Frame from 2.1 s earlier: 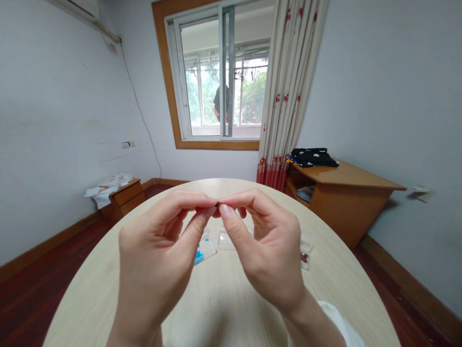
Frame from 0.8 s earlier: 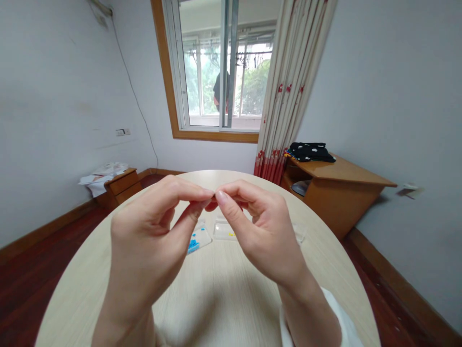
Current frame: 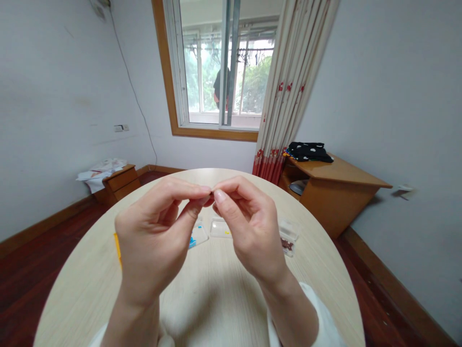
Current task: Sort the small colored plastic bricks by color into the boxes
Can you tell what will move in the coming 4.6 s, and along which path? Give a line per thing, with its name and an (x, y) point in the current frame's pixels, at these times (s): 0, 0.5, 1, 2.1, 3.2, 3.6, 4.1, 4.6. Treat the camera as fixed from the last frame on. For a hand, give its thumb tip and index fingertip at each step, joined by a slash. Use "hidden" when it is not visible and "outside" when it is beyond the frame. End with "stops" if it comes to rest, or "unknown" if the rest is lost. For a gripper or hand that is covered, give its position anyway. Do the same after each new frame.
small brown brick: (212, 194) (210, 191) (210, 190) (252, 197) hidden hidden hidden hidden
yellow-orange box of green bricks: (117, 247) (117, 247) (117, 247) (117, 247) (117, 247) (117, 247) (117, 247) (125, 271)
left hand: (206, 195)/(210, 198) (205, 193)/(207, 194) (203, 192)/(206, 194) (210, 198)/(210, 200) (202, 200)/(203, 205) (174, 193)/(174, 193) unknown
right hand: (213, 191)/(204, 202) (210, 189)/(204, 199) (210, 190)/(204, 199) (257, 198)/(254, 201) (285, 199)/(282, 200) (265, 201)/(263, 197) (217, 226)/(213, 214) (221, 223)/(217, 211)

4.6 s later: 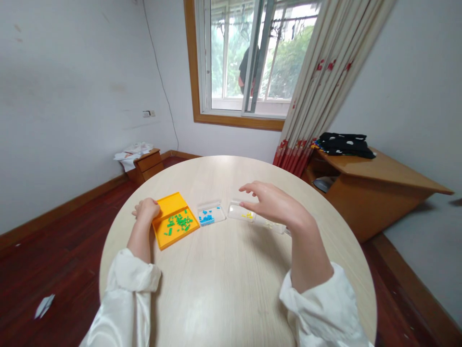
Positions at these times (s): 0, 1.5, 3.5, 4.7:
clear box of blue bricks: (211, 214) (211, 214) (218, 221) (214, 214)
right hand: (244, 202)/(240, 192) (185, 256)/(182, 236) (228, 213)/(234, 200) (241, 209)/(241, 192)

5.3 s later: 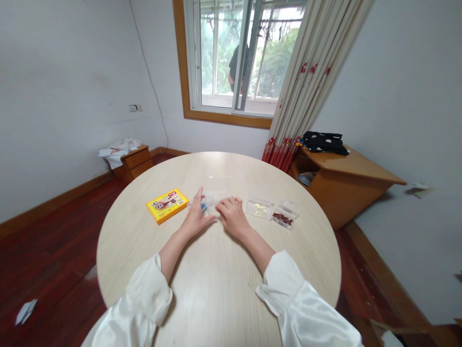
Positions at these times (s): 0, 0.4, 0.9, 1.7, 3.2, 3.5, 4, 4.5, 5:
clear box of yellow bricks: (225, 203) (216, 205) (220, 208) (222, 211) (227, 224) stops
clear box of cream bricks: (259, 208) (259, 208) (259, 208) (259, 208) (225, 201) (227, 207) (226, 207) (223, 204) (222, 213)
left hand: (214, 215)/(203, 188) (215, 215)/(210, 211) (219, 217)/(213, 219) (217, 210)/(213, 206) (212, 216)/(216, 210) (212, 214)/(213, 211) (217, 218)/(216, 206) (214, 209)/(210, 205) (210, 208)/(210, 202)
right hand: (220, 210)/(216, 209) (218, 214)/(215, 210) (224, 220)/(227, 192) (225, 207)/(226, 207) (217, 218)/(211, 215) (223, 222)/(241, 180) (225, 220)/(237, 185) (227, 212)/(228, 206) (229, 209)/(230, 204)

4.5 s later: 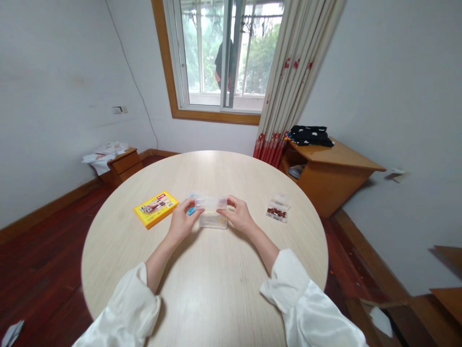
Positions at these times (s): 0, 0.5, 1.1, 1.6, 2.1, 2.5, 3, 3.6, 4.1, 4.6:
clear box of cream bricks: (211, 203) (211, 212) (213, 213) (213, 213) (213, 213) (213, 213) (213, 213) (213, 213) (211, 207) (212, 209)
small clear box of brown bricks: (277, 209) (277, 209) (275, 209) (257, 206) (247, 204) stops
left hand: (203, 209)/(200, 205) (200, 208)/(200, 201) (197, 208)/(200, 206) (195, 206)/(198, 206) (195, 206)/(197, 205) (194, 206)/(197, 205) (209, 227)/(212, 207) (209, 229)/(212, 207) (211, 220)/(205, 202) (214, 227)/(206, 202)
right hand: (217, 210)/(218, 204) (220, 207)/(221, 202) (278, 196)/(291, 182) (261, 194)/(258, 192) (247, 203)/(247, 201) (242, 208)/(244, 203) (239, 206)/(241, 203) (219, 231)/(213, 206) (221, 211)/(220, 198) (223, 203)/(221, 201)

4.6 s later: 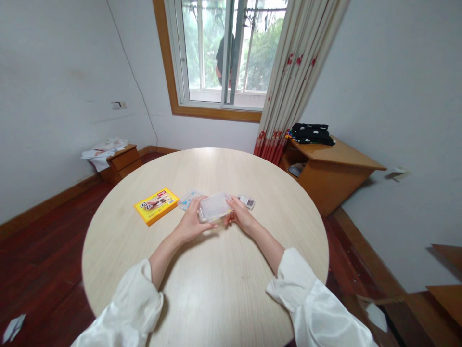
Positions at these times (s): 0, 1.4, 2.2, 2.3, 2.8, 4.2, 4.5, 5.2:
clear box of blue bricks: (189, 200) (189, 200) (189, 200) (189, 200) (203, 207) (212, 219) (213, 222) (215, 217)
clear box of yellow bricks: (216, 214) (193, 198) (191, 198) (192, 198) (201, 201) (212, 213) (213, 216) (215, 211)
clear box of cream bricks: (214, 205) (192, 190) (190, 190) (190, 190) (200, 195) (212, 206) (213, 208) (215, 203)
left hand: (216, 224)/(208, 198) (196, 203)/(181, 189) (196, 206)/(178, 189) (196, 206)/(178, 189) (200, 210)/(189, 192) (208, 223)/(204, 201) (206, 226)/(204, 200) (168, 205)/(151, 199)
right hand: (224, 200)/(222, 198) (223, 200)/(223, 198) (221, 205)/(219, 203) (221, 206)/(219, 203) (218, 211)/(225, 193) (216, 228)/(222, 191) (216, 230)/(217, 196) (216, 223)/(222, 191)

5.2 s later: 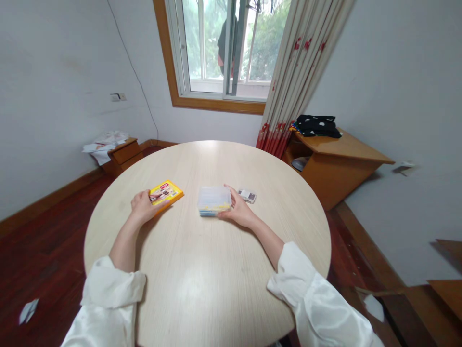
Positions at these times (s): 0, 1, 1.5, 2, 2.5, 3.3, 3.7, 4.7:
yellow-orange box of green bricks: (164, 196) (210, 219) stops
small clear box of brown bricks: (248, 196) (248, 196) (248, 196) (245, 184) (218, 185) (211, 189) stops
left hand: (167, 199)/(151, 192) (208, 224)/(204, 191) (204, 211)/(200, 191) (201, 204)/(197, 186) (200, 203)/(197, 187) (201, 203)/(197, 189) (201, 205)/(197, 189) (166, 186)/(166, 181)
right hand: (216, 217)/(223, 185) (213, 213)/(222, 183) (246, 192)/(260, 170) (245, 189)/(250, 179) (222, 192)/(227, 181) (217, 197)/(219, 185) (216, 201)/(219, 180) (185, 248)/(177, 232)

